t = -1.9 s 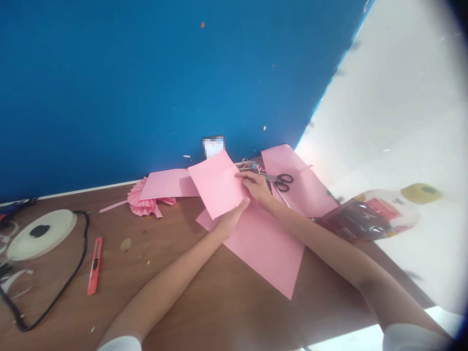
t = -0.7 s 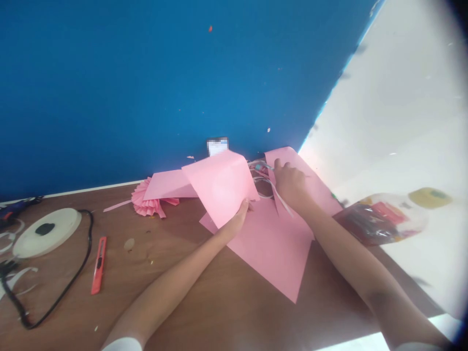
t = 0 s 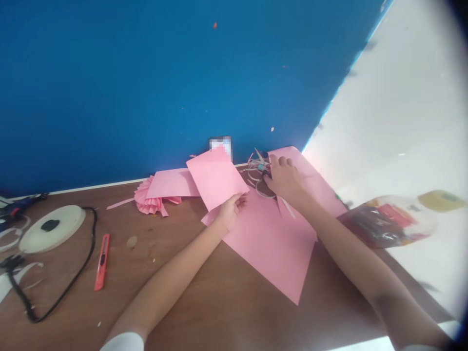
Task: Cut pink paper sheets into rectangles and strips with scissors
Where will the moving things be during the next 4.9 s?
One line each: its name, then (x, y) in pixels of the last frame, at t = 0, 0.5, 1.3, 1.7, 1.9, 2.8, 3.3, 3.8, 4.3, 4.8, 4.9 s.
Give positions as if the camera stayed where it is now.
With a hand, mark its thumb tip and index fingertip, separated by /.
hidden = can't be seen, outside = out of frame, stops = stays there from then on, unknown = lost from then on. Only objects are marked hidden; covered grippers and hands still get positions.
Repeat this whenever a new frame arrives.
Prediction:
small pink paper sheet: (217, 178) (218, 173) (212, 179) (211, 181) (212, 180) (229, 187) (227, 212) (224, 208) (225, 212) (222, 209) (221, 209)
black-handled scissors: (266, 168) (266, 189) (250, 180) (249, 178) (252, 176) (254, 169) (255, 166) (244, 182) (245, 184) stops
left hand: (242, 194)/(244, 192) (241, 194)/(245, 197) (237, 190)/(240, 192) (234, 190)/(239, 194) (238, 191)/(242, 195) (239, 169)/(236, 176) (244, 177)/(245, 179) (230, 176)/(233, 175) (238, 175)/(234, 179) (235, 171)/(235, 174) (235, 171)/(235, 174)
right hand: (267, 174)/(270, 159) (272, 192)/(273, 185) (250, 185)/(251, 173) (250, 186)/(250, 177) (247, 186)/(251, 174) (249, 185)/(256, 170) (253, 182)/(253, 168) (243, 190)/(244, 182) (244, 192)/(244, 185) stops

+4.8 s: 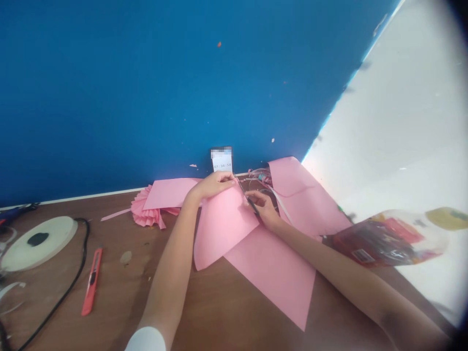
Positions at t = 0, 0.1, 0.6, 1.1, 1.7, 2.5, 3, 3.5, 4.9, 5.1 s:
small pink paper sheet: (223, 222) (223, 222) (223, 221) (222, 219) (223, 220) (224, 221) (224, 227) (223, 222) (223, 227) (224, 232)
left hand: (237, 183)/(237, 185) (237, 183)/(237, 185) (236, 180)/(237, 184) (236, 180)/(236, 183) (234, 181)/(233, 184) (235, 183)/(233, 186) (238, 191)/(239, 192) (221, 198)/(222, 199) (224, 203)/(231, 196) (229, 208)/(233, 201)
right hand: (246, 205)/(244, 197) (246, 204)/(245, 197) (246, 205)/(244, 198) (246, 205)/(244, 198) (246, 206)/(244, 198) (247, 201)/(246, 192) (243, 206)/(245, 189) (249, 201)/(252, 189) (242, 209)/(240, 199) (241, 210)/(238, 197)

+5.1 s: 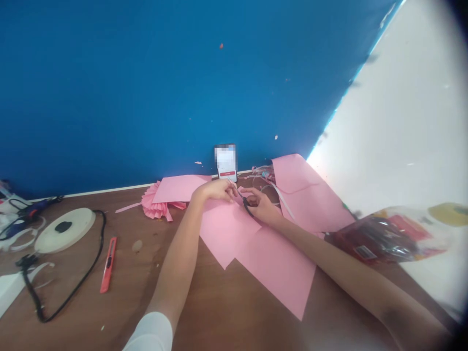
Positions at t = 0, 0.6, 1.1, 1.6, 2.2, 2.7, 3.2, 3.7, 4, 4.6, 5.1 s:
small pink paper sheet: (227, 226) (232, 222) (232, 227) (231, 222) (229, 220) (228, 214) (226, 213) (226, 215) (228, 212) (228, 210) (225, 216)
left hand: (232, 203)/(236, 197) (235, 197)/(242, 193) (239, 201)/(245, 194) (226, 190)/(230, 181) (231, 183)/(231, 187) (231, 175)/(232, 181) (231, 174)/(231, 180) (231, 174)/(231, 180) (231, 173)/(229, 180) (225, 172)/(224, 178) (229, 185)/(225, 184)

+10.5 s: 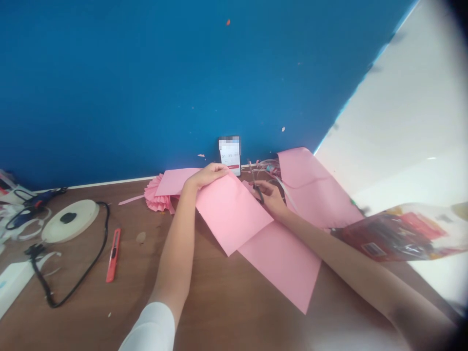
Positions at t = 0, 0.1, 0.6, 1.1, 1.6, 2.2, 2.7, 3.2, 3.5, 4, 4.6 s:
small pink paper sheet: (232, 211) (231, 212) (241, 206) (246, 190) (233, 178) (225, 170) (224, 168) (224, 169) (224, 169) (229, 174) (231, 174)
black-handled scissors: (255, 186) (258, 183) (258, 185) (269, 182) (264, 182) (258, 188) (257, 189) (257, 190) (257, 189) (259, 190) (261, 189)
left hand: (231, 170)/(231, 176) (232, 172)/(233, 178) (230, 182)/(233, 182) (232, 187)/(237, 182) (224, 179)/(227, 171) (216, 173)/(218, 166) (215, 173)/(217, 166) (216, 172)/(217, 166) (215, 172)/(217, 166) (219, 182)/(221, 170) (221, 183)/(223, 173)
right hand: (253, 191)/(251, 185) (254, 191)/(251, 184) (254, 191)/(257, 180) (265, 184)/(267, 178) (261, 185)/(261, 179) (256, 190)/(253, 183) stops

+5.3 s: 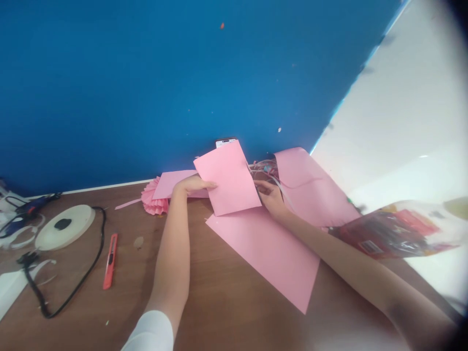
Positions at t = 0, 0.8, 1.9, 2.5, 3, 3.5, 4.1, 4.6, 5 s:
small pink paper sheet: (228, 178) (230, 180) (231, 185) (232, 186) (233, 187) (234, 188) (235, 191) (229, 176) (223, 167)
left hand: (218, 186)/(221, 176) (219, 189)/(223, 177) (220, 192)/(226, 181) (221, 193)/(227, 182) (222, 194)/(229, 184) (222, 195)/(229, 185) (223, 196)/(229, 188) (219, 183)/(222, 174) (215, 174)/(216, 166)

